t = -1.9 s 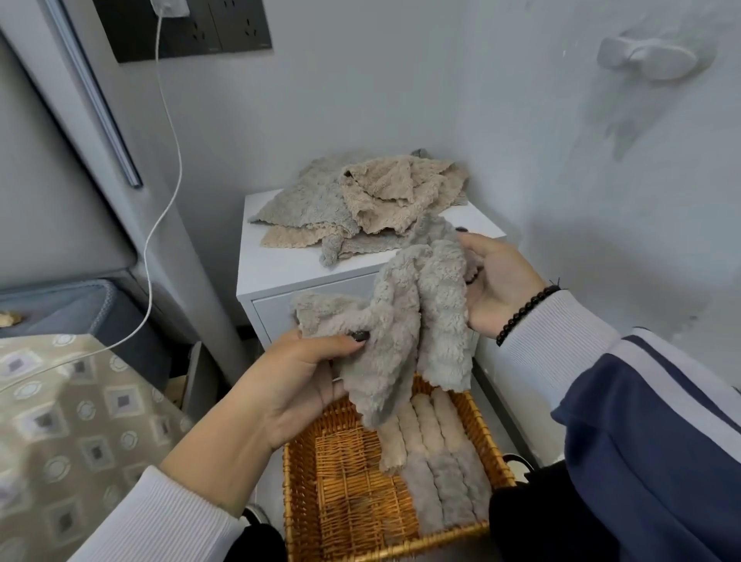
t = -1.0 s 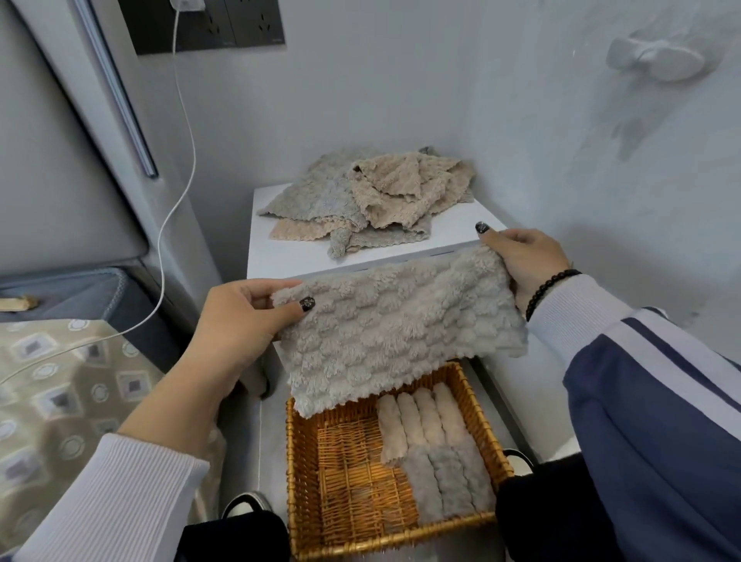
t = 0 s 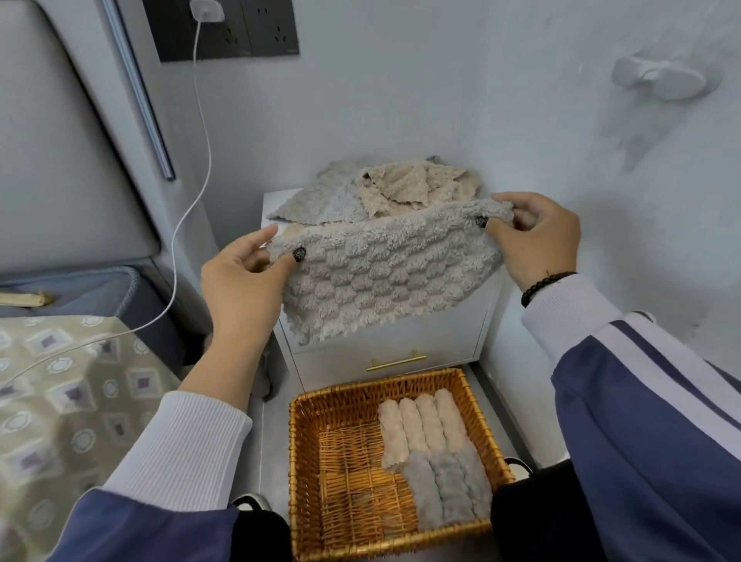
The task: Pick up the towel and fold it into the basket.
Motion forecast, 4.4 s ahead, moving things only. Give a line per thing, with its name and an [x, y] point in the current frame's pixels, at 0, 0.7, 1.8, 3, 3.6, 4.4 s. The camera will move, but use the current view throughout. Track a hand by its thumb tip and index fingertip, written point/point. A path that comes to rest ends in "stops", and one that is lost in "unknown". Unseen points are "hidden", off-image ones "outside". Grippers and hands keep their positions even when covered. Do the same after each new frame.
gray textured towel: [389, 267] [369, 218] [368, 377] [374, 347] [391, 381] [383, 370]
left hand: [294, 254]/[276, 226] [258, 209]/[212, 165] [365, 316]/[306, 228] [340, 277]/[358, 294] [361, 286]/[382, 302] [371, 309]/[383, 280]
right hand: [487, 225]/[491, 199] [480, 176]/[494, 147] [372, 304]/[361, 292] [385, 294]/[365, 289] [374, 293]/[377, 287] [374, 273]/[391, 247]

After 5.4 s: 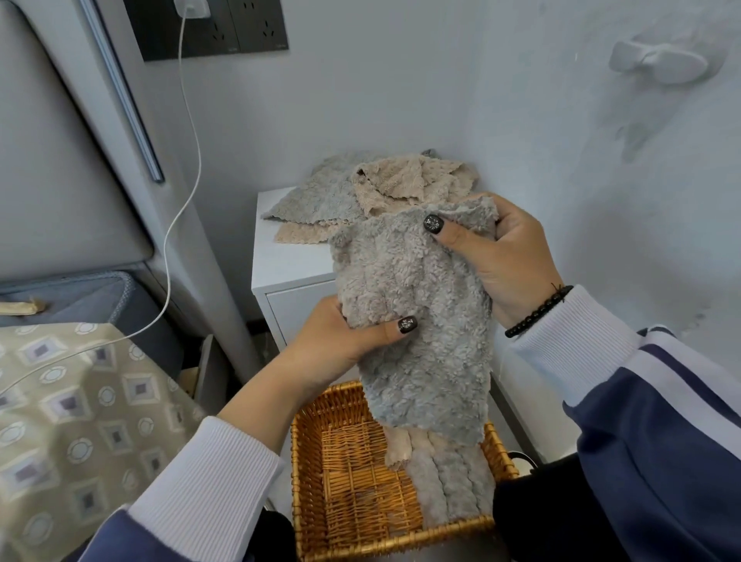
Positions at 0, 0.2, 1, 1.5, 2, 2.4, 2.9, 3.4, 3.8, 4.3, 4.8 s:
gray textured towel: [419, 319] [418, 318] [415, 345] [405, 354] [417, 308] [392, 304] [391, 317] [373, 314] [376, 314] [344, 310] [330, 307]
left hand: [407, 327]/[405, 293] [407, 312]/[410, 289] [389, 314]/[386, 297] [369, 323]/[378, 296] [361, 313]/[383, 287] [341, 300]/[355, 302] [352, 299]/[367, 287] [319, 273]/[365, 281] [342, 291]/[374, 284] [332, 289]/[372, 279] [317, 284]/[351, 275]
right hand: [426, 224]/[439, 200] [439, 215]/[437, 220] [430, 288]/[422, 274] [445, 316]/[420, 292] [465, 301]/[446, 273] [449, 290]/[445, 288] [440, 277]/[435, 256] [432, 277]/[429, 267] [446, 258]/[423, 240] [366, 334]/[360, 322] [361, 340]/[355, 343]

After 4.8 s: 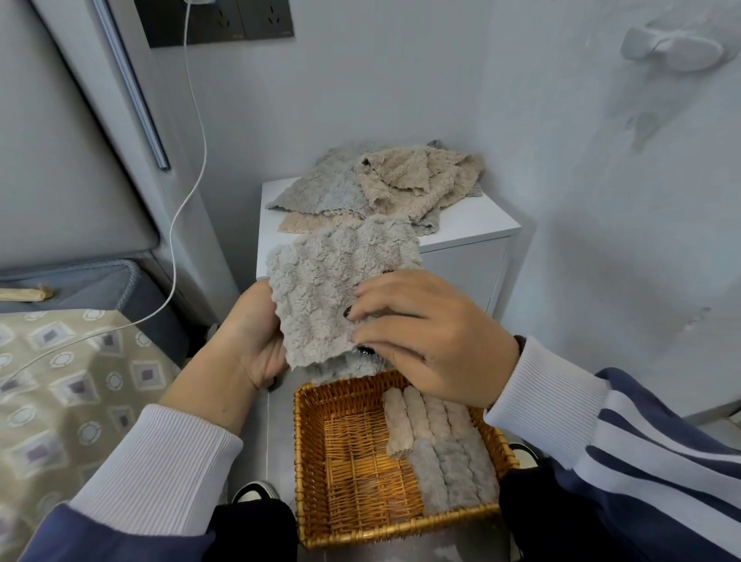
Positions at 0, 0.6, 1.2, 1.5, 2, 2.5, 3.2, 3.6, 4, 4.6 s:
gray textured towel: [336, 294] [350, 300] [347, 293] [345, 291] [365, 308] [388, 312] [408, 335] [406, 339] [405, 342] [420, 323]
left hand: [322, 271]/[356, 263] [351, 278]/[390, 265] [339, 272]/[379, 264] [330, 266]/[376, 259] [325, 268]/[361, 263] [351, 282]/[367, 274] [368, 321]/[385, 313] [389, 338]/[400, 332] [370, 350]/[389, 325] [364, 345]/[381, 302]
right hand: [366, 327]/[359, 329] [401, 294]/[380, 273] [369, 333]/[372, 323] [364, 330]/[358, 327] [408, 274]/[401, 269] [412, 286]/[417, 298] [438, 324]/[418, 311] [438, 340]/[413, 312] [440, 337]/[412, 309] [461, 321]/[424, 286]

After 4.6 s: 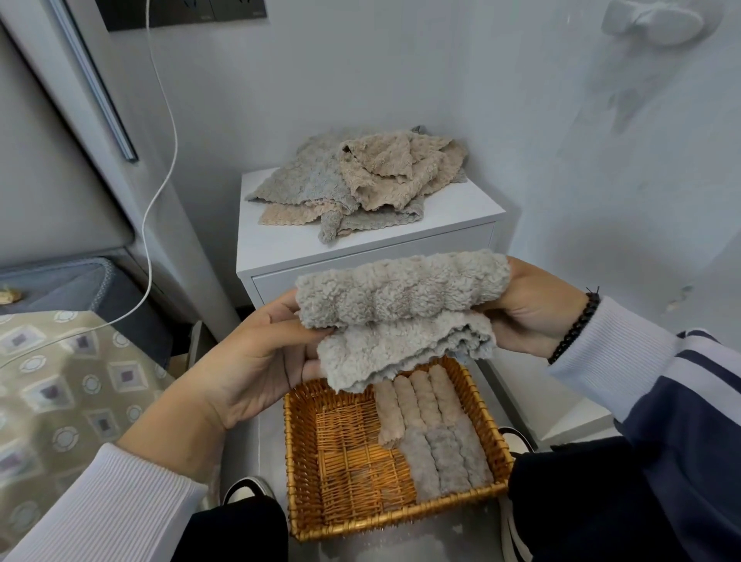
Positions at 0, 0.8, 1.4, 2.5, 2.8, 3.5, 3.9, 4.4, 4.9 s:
gray textured towel: [401, 313] [357, 303] [353, 363] [346, 448] [368, 453] [394, 482] [396, 481] [396, 467] [398, 474]
left hand: [340, 338]/[360, 293] [295, 305]/[322, 292] [338, 379]/[333, 346] [345, 426]/[330, 426] [367, 426]/[372, 428] [393, 431]/[394, 449] [388, 414]/[397, 445] [382, 406]/[395, 437] [377, 431]/[373, 432]
right hand: [443, 310]/[405, 275] [434, 307]/[410, 281] [369, 384]/[392, 370] [354, 478]/[348, 433] [362, 484]/[367, 433] [394, 492]/[405, 461] [406, 471]/[407, 451] [391, 501]/[381, 472] [392, 504]/[381, 473]

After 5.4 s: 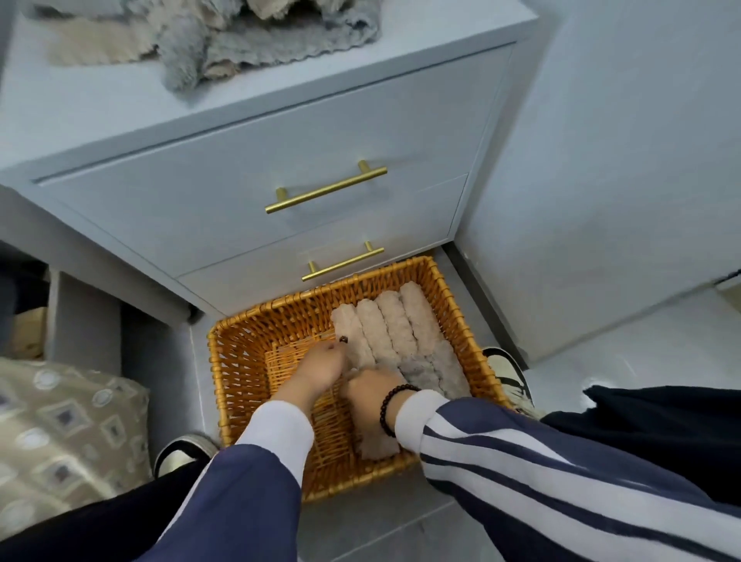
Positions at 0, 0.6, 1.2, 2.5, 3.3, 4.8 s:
gray textured towel: [370, 433] [362, 419] stops
beige textured towel: [284, 7] [284, 7] [284, 7] outside [280, 123] [311, 219]
left hand: [342, 343]/[348, 360] [323, 314]/[333, 318] [170, 227]/[238, 229] outside outside/[102, 79] outside
right hand: [358, 407]/[352, 399] [380, 314]/[366, 311] [363, 187]/[319, 202] outside [45, 241]/outside outside

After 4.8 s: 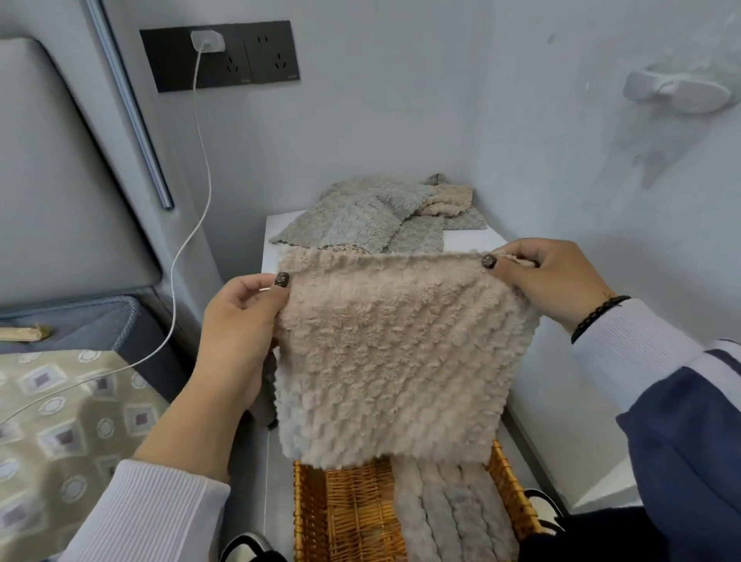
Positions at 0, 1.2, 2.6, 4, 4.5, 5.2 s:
beige textured towel: [396, 353] [376, 360] [395, 411] [367, 363] [401, 351] [408, 365]
left hand: [283, 284]/[283, 283] [279, 294]/[290, 291] [372, 315]/[384, 317] [333, 315]/[343, 292] [336, 309]/[347, 290] [390, 332]/[393, 301]
right hand: [484, 259]/[484, 263] [467, 290]/[445, 289] [401, 311]/[391, 311] [418, 341]/[440, 345] [433, 280]/[444, 243] [434, 288]/[430, 263]

